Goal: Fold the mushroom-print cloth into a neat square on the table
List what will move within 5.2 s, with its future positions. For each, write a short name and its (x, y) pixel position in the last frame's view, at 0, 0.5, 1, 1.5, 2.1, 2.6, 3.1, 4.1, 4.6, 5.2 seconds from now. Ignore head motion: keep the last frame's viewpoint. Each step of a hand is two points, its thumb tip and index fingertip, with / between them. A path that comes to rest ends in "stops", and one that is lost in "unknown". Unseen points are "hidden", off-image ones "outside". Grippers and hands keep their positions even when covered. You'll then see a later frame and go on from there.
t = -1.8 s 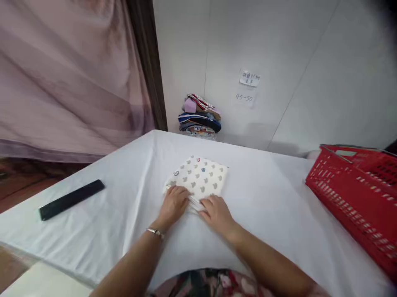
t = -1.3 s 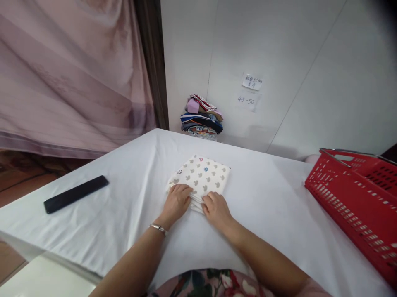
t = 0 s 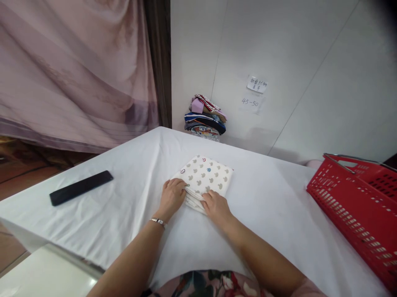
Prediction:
left hand: (183, 190)/(188, 187) (180, 188)/(185, 184) (181, 189)/(188, 186) (196, 192)/(192, 198) (192, 192)/(191, 196) (193, 185)/(193, 177) (193, 186)/(193, 178) (195, 174)/(193, 167) stops
right hand: (203, 201)/(203, 201) (202, 202)/(201, 200) (204, 203)/(201, 201) (206, 201)/(203, 204) (195, 216)/(194, 196) (195, 220)/(193, 202) (198, 184)/(201, 174) (205, 168)/(207, 163) (208, 174)/(209, 168) (218, 188)/(219, 179)

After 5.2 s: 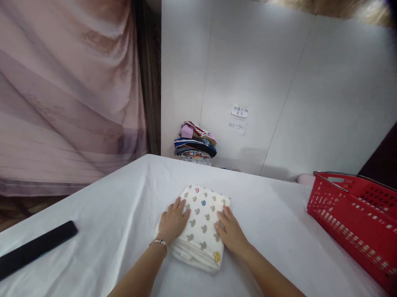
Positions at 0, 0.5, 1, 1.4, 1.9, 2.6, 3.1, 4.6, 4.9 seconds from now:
white mushroom-print cloth: (195, 224) (195, 225) (198, 224) (214, 227) (213, 231) (210, 230) (199, 224) (206, 220) (206, 219)
left hand: (187, 210)/(185, 202) (187, 210)/(185, 202) (188, 206)/(181, 200) (192, 229)/(185, 217) (193, 228)/(187, 215) (195, 197)/(187, 193) (184, 194)/(176, 194) (210, 245)/(211, 242) (211, 245)/(211, 243)
right hand: (217, 225)/(217, 213) (222, 226)/(221, 209) (220, 227)/(220, 210) (235, 222)/(235, 209) (232, 224)/(230, 208) (215, 234)/(212, 220) (215, 227)/(210, 217) (231, 239)/(222, 235) (233, 231)/(224, 236)

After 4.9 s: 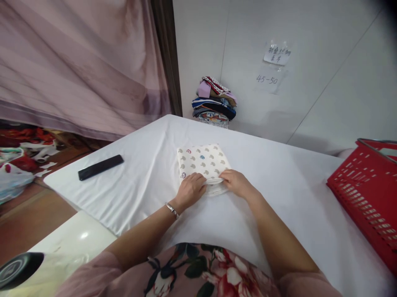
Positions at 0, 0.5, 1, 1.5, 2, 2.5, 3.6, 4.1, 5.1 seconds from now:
white mushroom-print cloth: (204, 167) (205, 171) (204, 172) (204, 173) (209, 176) (214, 176) stops
left hand: (205, 185)/(206, 184) (203, 191)/(206, 192) (189, 177)/(190, 173) (186, 178)/(181, 182) (200, 188)/(194, 191) (186, 184)/(184, 184) (177, 171)/(179, 164) (185, 183)/(186, 184) (190, 174)/(185, 176)
right hand: (226, 180)/(218, 182) (228, 186)/(225, 188) (219, 190)/(220, 192) (219, 190)/(224, 194) (235, 175)/(232, 169) (209, 200)/(205, 186) (208, 199)/(204, 192) (198, 181)/(196, 179) (200, 175)/(198, 176)

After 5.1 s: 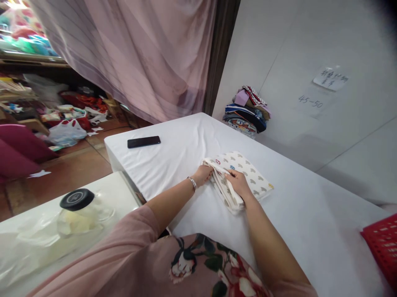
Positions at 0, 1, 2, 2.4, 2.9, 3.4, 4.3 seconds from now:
left hand: (215, 170)/(211, 170) (215, 166)/(212, 167) (210, 171)/(211, 166) (211, 171)/(210, 168) (208, 170)/(210, 170) (205, 168)/(207, 172) (203, 169)/(205, 170)
right hand: (226, 174)/(223, 175) (235, 162)/(230, 160) (235, 152)/(235, 157) (212, 172)/(213, 162) (220, 172)/(214, 164) (220, 169)/(215, 162) (214, 165)/(209, 163)

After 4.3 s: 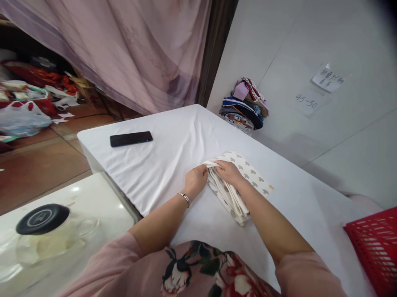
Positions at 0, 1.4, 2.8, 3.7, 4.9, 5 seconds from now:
right hand: (217, 168)/(211, 165) (214, 171)/(209, 167) (228, 155)/(231, 151) (233, 157)/(234, 155) (239, 208)/(228, 194) (240, 207)/(229, 194)

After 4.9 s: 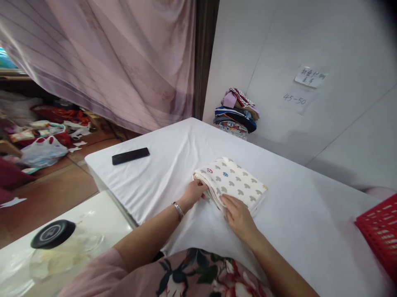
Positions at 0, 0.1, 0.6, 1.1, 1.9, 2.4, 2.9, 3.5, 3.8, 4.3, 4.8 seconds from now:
left hand: (208, 187)/(206, 187) (207, 187)/(205, 187) (219, 191)/(219, 191) (224, 199)/(221, 200) (228, 203)/(226, 204) (226, 203)/(221, 205) (224, 205)/(221, 207) (222, 204)/(220, 203) (221, 201)/(218, 206) (221, 202)/(217, 208) (218, 205)/(215, 208)
right hand: (230, 209)/(218, 197) (231, 208)/(219, 196) (232, 207)/(220, 195) (228, 207)/(220, 194) (235, 207)/(225, 194) (232, 209)/(223, 194) (235, 212)/(223, 195) (231, 216)/(221, 197) (230, 217)/(221, 198) (226, 222)/(218, 202) (227, 222)/(216, 204)

